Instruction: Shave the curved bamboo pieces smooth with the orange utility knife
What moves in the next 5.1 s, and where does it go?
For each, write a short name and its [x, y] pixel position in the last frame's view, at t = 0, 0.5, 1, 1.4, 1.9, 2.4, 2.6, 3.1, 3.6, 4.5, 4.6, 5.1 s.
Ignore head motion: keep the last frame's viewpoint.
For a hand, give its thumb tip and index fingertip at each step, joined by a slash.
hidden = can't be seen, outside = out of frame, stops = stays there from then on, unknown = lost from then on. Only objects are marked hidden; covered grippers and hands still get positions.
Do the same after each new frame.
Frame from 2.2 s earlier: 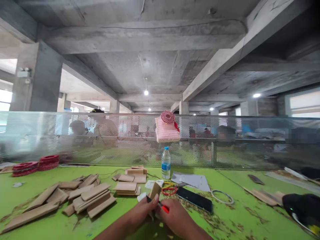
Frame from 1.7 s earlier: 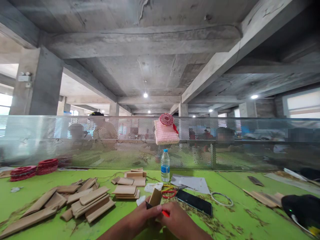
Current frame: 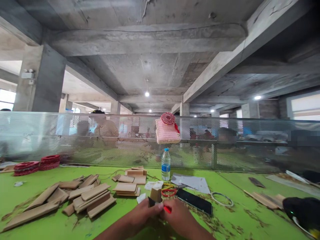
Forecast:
curved bamboo piece: [155, 197] [155, 199] [156, 199] [154, 202] [155, 199] [154, 199] [153, 202] [153, 198] [160, 201] [158, 202] stops
orange utility knife: [165, 209] [165, 211] [165, 211] [169, 206] [165, 212] [165, 211] [170, 202] [165, 210] [175, 207] [173, 208] [173, 209] [170, 208]
left hand: [163, 205]/[167, 213] [164, 214]/[164, 220] [163, 213]/[164, 219] [163, 211]/[165, 214] [163, 211]/[163, 219] [163, 212]/[163, 222] [164, 213]/[166, 213] [163, 213]/[162, 222] [169, 214]/[168, 223] [167, 206]/[168, 222] [167, 208]/[168, 223] [168, 207]/[165, 220]
right hand: [160, 206]/[165, 218] [157, 209]/[168, 221] [157, 210]/[167, 221] [159, 203]/[168, 216] [158, 208]/[169, 220] [157, 208]/[167, 222] [162, 198]/[170, 212] [158, 210]/[169, 221] [160, 205]/[167, 219] [161, 203]/[166, 221] [160, 204]/[167, 223] [160, 205]/[173, 218]

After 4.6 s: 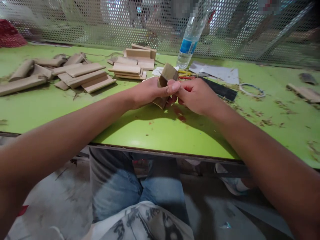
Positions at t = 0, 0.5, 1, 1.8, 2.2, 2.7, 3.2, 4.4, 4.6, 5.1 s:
curved bamboo piece: [166, 80] [165, 78] [161, 80] [155, 82] [158, 78] [159, 78] [155, 80] [154, 80] [155, 77] [157, 82]
orange utility knife: [186, 89] [181, 88] [173, 85] [180, 82] [177, 88] [176, 90] [181, 82] [182, 78] [174, 86] [187, 73]
left hand: [181, 84]/[175, 102] [184, 83]/[172, 99] [175, 84]/[168, 99] [167, 78]/[169, 86] [170, 82]/[171, 86] [171, 87]/[171, 88] [169, 80]/[168, 88] [170, 73]/[166, 87] [170, 78]/[166, 88] [172, 77]/[170, 88]
right hand: [170, 81]/[173, 102] [168, 85]/[181, 98] [165, 84]/[171, 96] [171, 76]/[175, 92] [168, 85]/[176, 95] [166, 90]/[174, 96] [172, 77]/[180, 91] [172, 73]/[180, 87] [164, 86]/[175, 94] [176, 69]/[181, 84]

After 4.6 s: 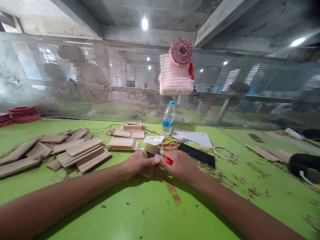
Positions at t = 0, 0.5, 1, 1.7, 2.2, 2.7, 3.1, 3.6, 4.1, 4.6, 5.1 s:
orange utility knife: [166, 159] [174, 151] [170, 163] [171, 158] [168, 160] [169, 159] [173, 154] [175, 150] [168, 158] stops
left hand: [162, 160]/[160, 163] [163, 158]/[163, 163] [164, 164]/[165, 164] [165, 159]/[160, 166] [164, 163]/[160, 165] [162, 160]/[160, 164] [164, 156]/[161, 165] [163, 153]/[160, 162] [164, 154]/[159, 165] [164, 163]/[159, 167] [163, 159]/[159, 165]
right hand: [157, 160]/[168, 165] [166, 150]/[171, 158] [161, 165]/[168, 167] [163, 156]/[174, 164] [159, 161]/[170, 166] [161, 158]/[171, 164] [164, 151]/[173, 161] [165, 150]/[175, 160] [161, 154]/[171, 163] [160, 162]/[171, 167] [160, 158]/[171, 167]

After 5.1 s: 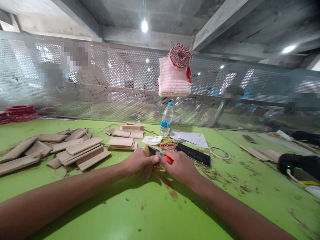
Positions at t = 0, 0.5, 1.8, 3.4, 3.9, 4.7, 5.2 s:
curved bamboo piece: [149, 156] [149, 162] [154, 170] [154, 168] [147, 189] [136, 209] [135, 219]
orange utility knife: [166, 159] [168, 155] [166, 155] [167, 154] [166, 166] [169, 217] [169, 218]
left hand: [161, 158]/[158, 164] [160, 151]/[159, 162] unknown
right hand: [158, 157]/[168, 166] [160, 152]/[167, 162] [158, 156]/[165, 163] [157, 156]/[167, 162] [155, 173]/[157, 174] [154, 218]/[166, 225] [155, 218]/[166, 226]

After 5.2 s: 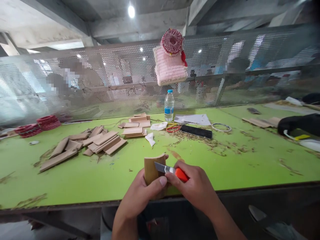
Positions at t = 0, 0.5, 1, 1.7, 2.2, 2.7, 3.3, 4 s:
orange utility knife: [178, 173] [175, 167] [174, 168] [173, 178] [177, 170] [176, 174] stops
left hand: [164, 175]/[164, 158] [165, 169]/[164, 168] [164, 167]/[161, 159] [173, 184]/[164, 160] [171, 178]/[166, 164] [173, 177]/[168, 172] [172, 178]/[168, 176] [171, 176]/[166, 178]
right hand: [168, 173]/[176, 178] [168, 169]/[171, 166] [167, 170]/[171, 170] [166, 180]/[164, 170] [167, 170]/[175, 175] [167, 174]/[179, 181] [165, 174]/[180, 182] [166, 172]/[182, 182]

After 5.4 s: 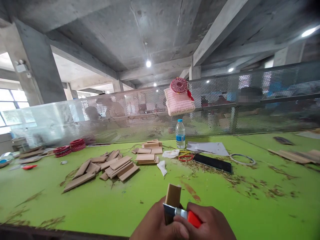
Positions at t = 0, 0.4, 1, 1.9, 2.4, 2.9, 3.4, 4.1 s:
curved bamboo piece: [173, 199] [173, 198] [174, 206] [172, 206] stops
orange utility knife: hidden [190, 212] [200, 195] [224, 205] [220, 200] [222, 195] [210, 200] [196, 207]
left hand: [194, 236]/[184, 218] [187, 218]/[186, 219] [185, 210]/[185, 204] [180, 204]/[183, 201] [180, 203]/[181, 199] [180, 203]/[182, 199] [180, 204]/[182, 199] [183, 208]/[183, 201]

